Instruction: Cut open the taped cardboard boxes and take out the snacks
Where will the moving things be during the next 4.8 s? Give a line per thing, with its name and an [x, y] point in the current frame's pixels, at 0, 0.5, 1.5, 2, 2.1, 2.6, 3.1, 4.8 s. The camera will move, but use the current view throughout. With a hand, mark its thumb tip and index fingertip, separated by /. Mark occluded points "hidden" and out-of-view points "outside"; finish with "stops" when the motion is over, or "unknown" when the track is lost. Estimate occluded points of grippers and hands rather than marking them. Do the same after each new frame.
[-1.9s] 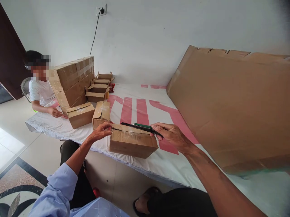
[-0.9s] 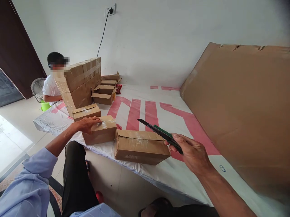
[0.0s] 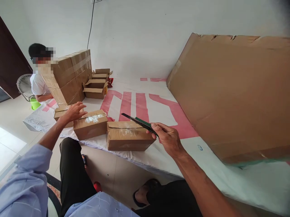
green utility knife: [143, 124] [143, 128] [134, 126] [134, 124] [136, 123] [149, 123] [204, 129] [186, 146]
small taped cardboard box: [130, 136] [130, 137] [132, 136] [134, 137] [133, 137] [134, 136] [134, 136] [138, 136]
left hand: [87, 114]/[88, 111] [107, 130]/[111, 129] [114, 133]/[116, 125] [114, 133]/[117, 125] [116, 133]/[118, 125] [115, 132]/[118, 124] [115, 133]/[119, 124] [119, 147]/[119, 121]
right hand: [149, 123]/[150, 132] [151, 126]/[152, 135] [143, 122]/[146, 130] [140, 121]/[141, 126] [143, 120]/[145, 125] [152, 119]/[154, 126] [206, 133]/[202, 135] [184, 146]/[187, 145]

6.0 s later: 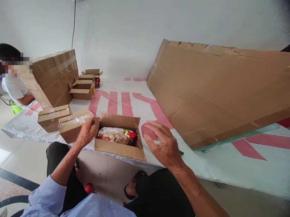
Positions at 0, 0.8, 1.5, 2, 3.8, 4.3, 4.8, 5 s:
small taped cardboard box: hidden [121, 141] [121, 140] [127, 135] [115, 139] [118, 137] [99, 77] [71, 77]
red and clear snack bag: [118, 136] [118, 136] [115, 137] [120, 131] [96, 96] [117, 98] [131, 100] [108, 99]
right hand: [143, 134]/[141, 128] [144, 142]/[140, 141] [131, 138]/[128, 136] [132, 123]/[130, 123] [106, 103]/[107, 102] unknown

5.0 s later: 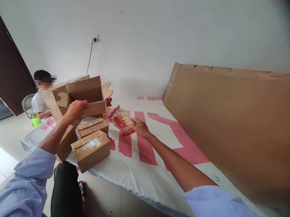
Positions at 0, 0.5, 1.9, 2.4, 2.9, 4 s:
small taped cardboard box: [87, 98] [84, 108] [90, 104] [93, 103] [97, 113] [93, 114]
small taped cardboard box: [91, 151] [91, 151] [91, 151] [91, 151] [91, 151] [97, 152]
small taped cardboard box: [93, 128] [93, 128] [93, 128] [93, 128] [93, 128] [86, 131]
red and clear snack bag: [122, 121] [117, 134] [112, 121] hidden hidden hidden
left hand: [84, 110]/[86, 109] [82, 115]/[84, 115] [79, 108]/[82, 109] [84, 111]/[87, 110] [90, 119]/[91, 117] [87, 141]/[86, 132]
right hand: [129, 126]/[128, 121] [125, 137]/[123, 136] [116, 118]/[114, 118] unknown

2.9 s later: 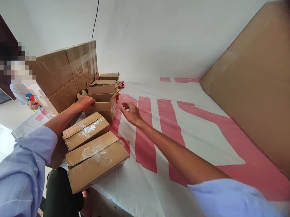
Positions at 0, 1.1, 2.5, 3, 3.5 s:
small taped cardboard box: [101, 102] [95, 107] stops
small taped cardboard box: [97, 160] [102, 164] [133, 192] [136, 193] [137, 195]
small taped cardboard box: [86, 131] [90, 132] [56, 149] stops
left hand: [91, 109]/[93, 107] [86, 146]/[85, 130] [97, 176]/[100, 171] [101, 173]/[106, 169] [108, 178]/[108, 168]
right hand: [120, 107]/[119, 105] [119, 173]/[118, 149] [174, 214]/[170, 198] unknown

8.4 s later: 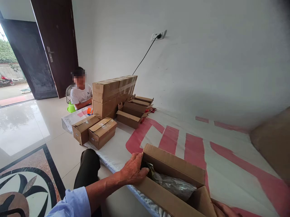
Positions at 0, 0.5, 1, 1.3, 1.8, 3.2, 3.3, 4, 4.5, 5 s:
small taped cardboard box: [174, 184] [169, 184] [165, 182] [160, 180] [160, 178] [172, 180] [173, 180] [172, 181] [177, 187] [177, 187]
green and clear snack bag: [171, 183] [171, 183] [171, 183] [171, 183] [171, 183] [171, 183] [171, 183] [166, 172] [193, 166] [211, 158]
left hand: [148, 172]/[148, 155] [144, 172]/[146, 158] [142, 169]/[147, 163] [136, 164]/[144, 159] [138, 167]/[140, 161] [145, 168]/[142, 148] [145, 167]/[143, 149] [146, 169]/[144, 147] [151, 158]/[147, 134] [160, 140]/[154, 132]

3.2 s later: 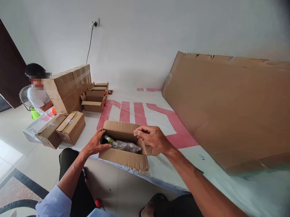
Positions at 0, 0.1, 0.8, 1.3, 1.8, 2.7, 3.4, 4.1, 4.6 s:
green and clear snack bag: [122, 145] [122, 145] [119, 142] [123, 130] [125, 121] [127, 119] [120, 114] [120, 114] [122, 112]
left hand: [111, 146]/[107, 131] [111, 145]/[108, 131] [112, 147]/[108, 130] [112, 137]/[106, 119] [110, 121]/[108, 115] [117, 117]/[116, 115] [115, 122]/[114, 121] [116, 122]/[114, 121] [118, 123]/[117, 119]
right hand: [133, 133]/[134, 138] [133, 133]/[134, 136] [126, 145]/[125, 143] [129, 126]/[133, 126] [139, 117]/[138, 119] [128, 127]/[127, 123] [123, 119]/[120, 118] [123, 119]/[120, 119] [124, 124]/[123, 119]

